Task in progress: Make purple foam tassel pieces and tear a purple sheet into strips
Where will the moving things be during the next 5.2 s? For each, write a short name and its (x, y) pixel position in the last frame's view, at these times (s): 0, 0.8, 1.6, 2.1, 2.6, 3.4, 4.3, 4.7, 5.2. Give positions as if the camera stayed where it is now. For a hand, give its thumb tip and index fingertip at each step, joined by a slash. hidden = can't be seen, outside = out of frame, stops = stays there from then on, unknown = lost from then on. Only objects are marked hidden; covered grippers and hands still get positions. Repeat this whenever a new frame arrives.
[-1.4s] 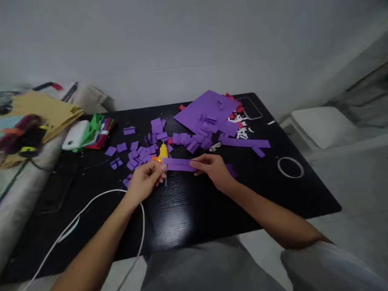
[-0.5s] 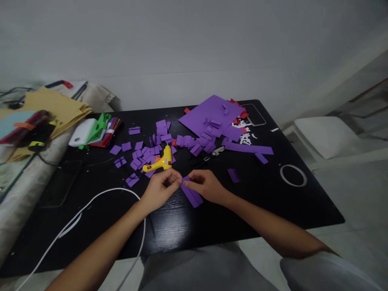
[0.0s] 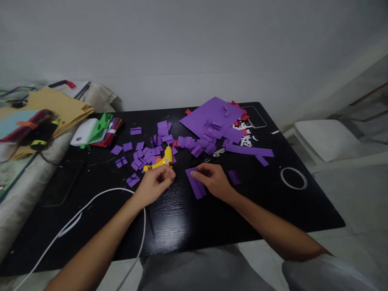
folded purple foam strip: (196, 184) (185, 198) (185, 205) (181, 202) (185, 184) (180, 188) (179, 187) (178, 180) (175, 175)
left hand: (175, 176)/(174, 179) (182, 181)/(181, 184) (185, 185)/(183, 189) (184, 183)/(180, 183) (181, 165)/(182, 168) (176, 178)/(182, 169) (181, 184)/(181, 170) (180, 184)/(179, 168) (169, 171)/(163, 154)
right hand: (189, 175)/(190, 177) (186, 183)/(187, 183) (186, 187)/(189, 186) (186, 183)/(189, 182) (184, 171)/(185, 164) (186, 177)/(187, 168) (187, 176)/(186, 171) (188, 177)/(191, 172) (185, 180)/(183, 178)

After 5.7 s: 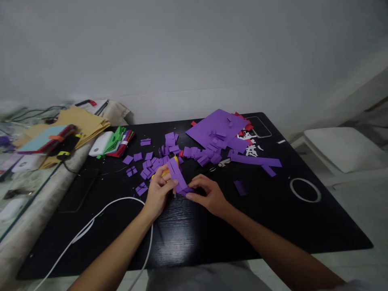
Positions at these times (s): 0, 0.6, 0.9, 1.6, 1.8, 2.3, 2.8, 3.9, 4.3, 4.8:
folded purple foam strip: (178, 177) (181, 175) (188, 173) (189, 176) (189, 176) (191, 174) (192, 172) stops
left hand: (180, 180)/(174, 167) (187, 184)/(180, 180) (184, 179)/(183, 177) (186, 184)/(184, 176) (185, 184)/(182, 177) (185, 185)/(184, 183) stops
right hand: (185, 197)/(186, 191) (191, 189)/(189, 188) (193, 187)/(193, 179) (192, 186)/(196, 173) (192, 186)/(200, 173) (191, 186)/(195, 182) (191, 186)/(190, 185) stops

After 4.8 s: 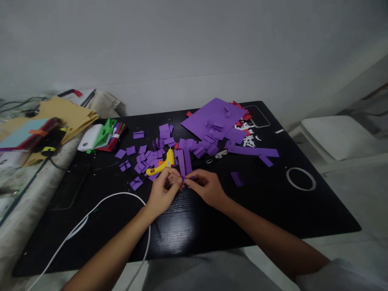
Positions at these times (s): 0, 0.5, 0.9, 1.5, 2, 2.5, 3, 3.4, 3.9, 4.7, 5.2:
right hand: (185, 181)/(184, 179) (186, 181)/(186, 180) (186, 181)/(185, 181) (186, 182)/(182, 182) (186, 180)/(186, 179) (186, 181)/(185, 181) (185, 182)/(182, 180) (186, 182)/(183, 182) (187, 180)/(195, 168) (186, 181)/(192, 166) (184, 183)/(191, 181)

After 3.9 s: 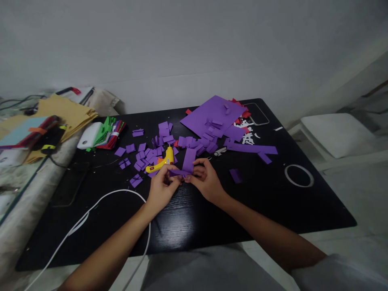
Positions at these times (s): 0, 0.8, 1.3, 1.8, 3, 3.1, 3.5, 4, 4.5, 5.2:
left hand: (182, 176)/(178, 172) (181, 177)/(177, 179) (182, 176)/(180, 180) (181, 176)/(180, 179) (182, 177)/(185, 170) (181, 177)/(184, 172) (183, 177)/(184, 173) (181, 179)/(185, 171) (181, 180)/(185, 174) (184, 180)/(188, 173)
right hand: (186, 177)/(194, 166) (185, 178)/(191, 164) (183, 180)/(190, 178) (183, 180)/(186, 170) stops

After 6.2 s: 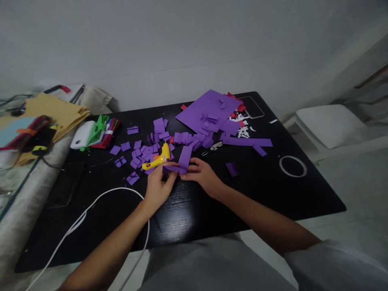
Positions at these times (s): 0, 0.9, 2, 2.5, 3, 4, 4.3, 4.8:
folded purple foam strip: (182, 162) (180, 169) (180, 185) (183, 187) (179, 187) (182, 207) (185, 208) (184, 210)
left hand: (176, 169)/(179, 166) (175, 168)/(170, 163) (178, 172)/(174, 160) (175, 174)/(177, 169) (178, 175)/(177, 178) (183, 192)/(182, 195) (183, 193)/(183, 195) (182, 193)/(181, 199)
right hand: (180, 179)/(183, 164) (181, 175)/(186, 164) (182, 181)/(178, 174) (185, 179)/(181, 177) (182, 181)/(180, 178) (184, 189)/(184, 190) stops

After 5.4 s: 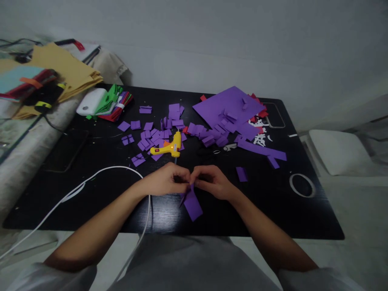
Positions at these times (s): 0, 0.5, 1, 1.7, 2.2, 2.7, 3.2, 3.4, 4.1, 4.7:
folded purple foam strip: (192, 202) (191, 193) (190, 191) (187, 187) (188, 188) (188, 189) (191, 191) (198, 191) (185, 194) (187, 194)
left hand: (189, 188)/(188, 191) (188, 178)/(188, 181) (185, 177)/(188, 180) (187, 169)/(192, 168) (184, 175)/(198, 179) (180, 176)/(182, 185) (180, 175)/(183, 182) (183, 176)/(184, 182) (181, 175)/(187, 181) (184, 175)/(192, 182)
right hand: (192, 183)/(191, 184) (196, 179)/(194, 181) (194, 180)/(192, 179) (192, 179)/(193, 175) (192, 182)/(192, 179) (193, 182)/(190, 180) (189, 183)/(193, 179) (187, 183)/(190, 177) (194, 167)/(192, 179) (189, 181)/(190, 176)

